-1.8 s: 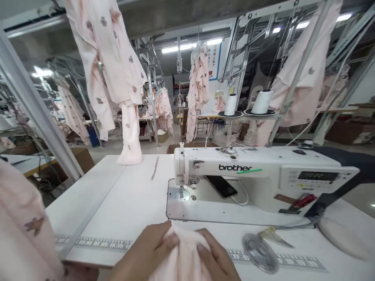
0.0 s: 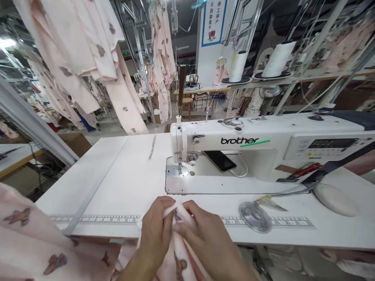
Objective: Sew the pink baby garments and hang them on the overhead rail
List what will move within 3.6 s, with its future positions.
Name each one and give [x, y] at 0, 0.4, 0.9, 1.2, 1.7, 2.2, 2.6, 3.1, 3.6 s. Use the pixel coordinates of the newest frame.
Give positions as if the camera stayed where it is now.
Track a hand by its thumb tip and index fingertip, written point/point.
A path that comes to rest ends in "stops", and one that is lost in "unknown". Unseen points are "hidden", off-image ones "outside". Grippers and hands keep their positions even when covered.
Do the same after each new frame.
pink fleece baby garment with bear print: [178, 254] [180, 241] [183, 217] [184, 212] [184, 200] [181, 206] [182, 210] [182, 211] [181, 205]
left hand: [168, 209]/[171, 205] [178, 198]/[184, 194] [178, 173]/[177, 178] [177, 170]/[178, 172] [176, 169]/[178, 171] [176, 169]/[178, 169] stops
right hand: [181, 216]/[181, 218] [187, 200]/[184, 205] [186, 175]/[185, 178] [188, 171]/[188, 174] [190, 172]/[189, 175] [189, 171]/[188, 174] [189, 170]/[188, 172] [189, 169]/[189, 172] [189, 165]/[189, 168]

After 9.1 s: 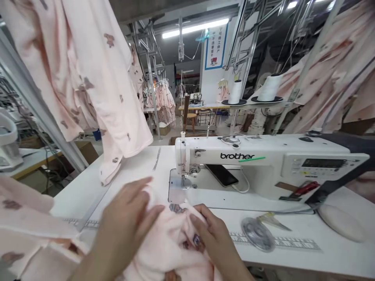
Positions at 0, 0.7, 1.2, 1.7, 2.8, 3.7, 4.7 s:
pink fleece baby garment with bear print: [170, 246] [179, 254] [186, 256] [186, 266] [180, 250] [180, 231] [182, 235]
left hand: [156, 202]/[147, 211] [172, 220]/[167, 208] [184, 223]/[188, 225] [178, 226]/[189, 227] [180, 211]/[184, 208] [180, 183]/[183, 185] [179, 181]/[182, 183]
right hand: [191, 211]/[189, 218] [192, 219]/[192, 230] [195, 219]/[186, 217] [185, 222]/[188, 230] [185, 212]/[183, 218] [192, 185]/[191, 186] [192, 183]/[192, 183]

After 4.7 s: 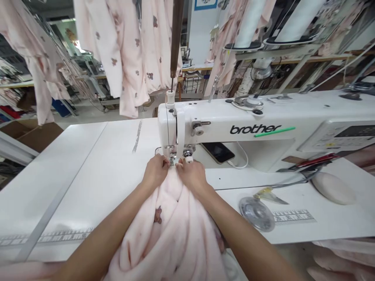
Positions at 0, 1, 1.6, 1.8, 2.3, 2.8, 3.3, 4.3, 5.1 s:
pink fleece baby garment with bear print: [171, 226] [173, 198] [168, 198] [171, 200] [170, 209] stops
left hand: [165, 164]/[169, 166] [163, 164]/[168, 166] [154, 142]/[158, 129] [159, 125]/[170, 125] [149, 186]/[151, 189] [155, 184]/[153, 189] [153, 181]/[151, 175] [155, 181]/[153, 173] [176, 176]/[178, 181]
right hand: [181, 164]/[180, 163] [179, 163]/[179, 166] [179, 179]/[180, 184] [178, 179]/[180, 185] [155, 177]/[154, 173] [164, 168]/[162, 168] [163, 159]/[165, 163] [171, 159]/[170, 165] [185, 152]/[180, 153]

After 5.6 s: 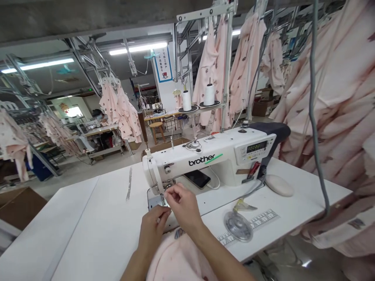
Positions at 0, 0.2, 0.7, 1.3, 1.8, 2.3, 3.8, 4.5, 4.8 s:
red thread snips: [253, 169] [253, 169] [257, 169] [222, 207] [201, 230] [213, 215] [197, 213] [203, 211] [252, 187]
left hand: [168, 211]/[173, 213] [171, 215]/[174, 217] [177, 221]/[177, 220] [180, 219]/[183, 223] [182, 214]/[184, 220] [191, 211]/[194, 215] [191, 203]/[193, 208] [190, 207]/[193, 212] [189, 210]/[192, 213]
right hand: [170, 192]/[167, 197] [191, 197]/[187, 200] [257, 167]/[263, 162] [235, 211]/[239, 211] [212, 232]/[210, 233] [204, 218]/[201, 210] [202, 203]/[196, 221] [208, 204]/[201, 220] [250, 185]/[248, 186]

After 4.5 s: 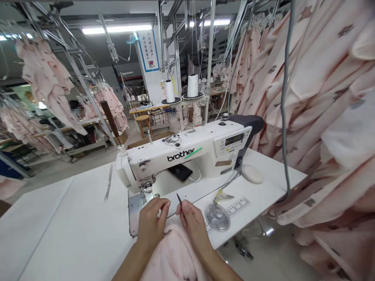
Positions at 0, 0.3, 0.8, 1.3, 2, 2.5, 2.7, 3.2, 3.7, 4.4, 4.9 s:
red thread snips: [181, 205] [226, 178] [236, 161] [233, 162] stops
left hand: [166, 204]/[170, 208] [166, 207]/[169, 209] [166, 205]/[170, 209] [166, 206]/[170, 210] [161, 230]/[166, 235] [136, 200]/[140, 201] [139, 202]/[143, 203] stops
right hand: [183, 200]/[177, 216] [223, 178]/[222, 178] [228, 158]/[236, 157] [228, 157]/[236, 152] [148, 207]/[138, 210] [145, 211]/[143, 214] [145, 211]/[143, 214] [145, 211]/[143, 213] [148, 211]/[144, 213] [146, 211]/[143, 213] [145, 213]/[137, 211]

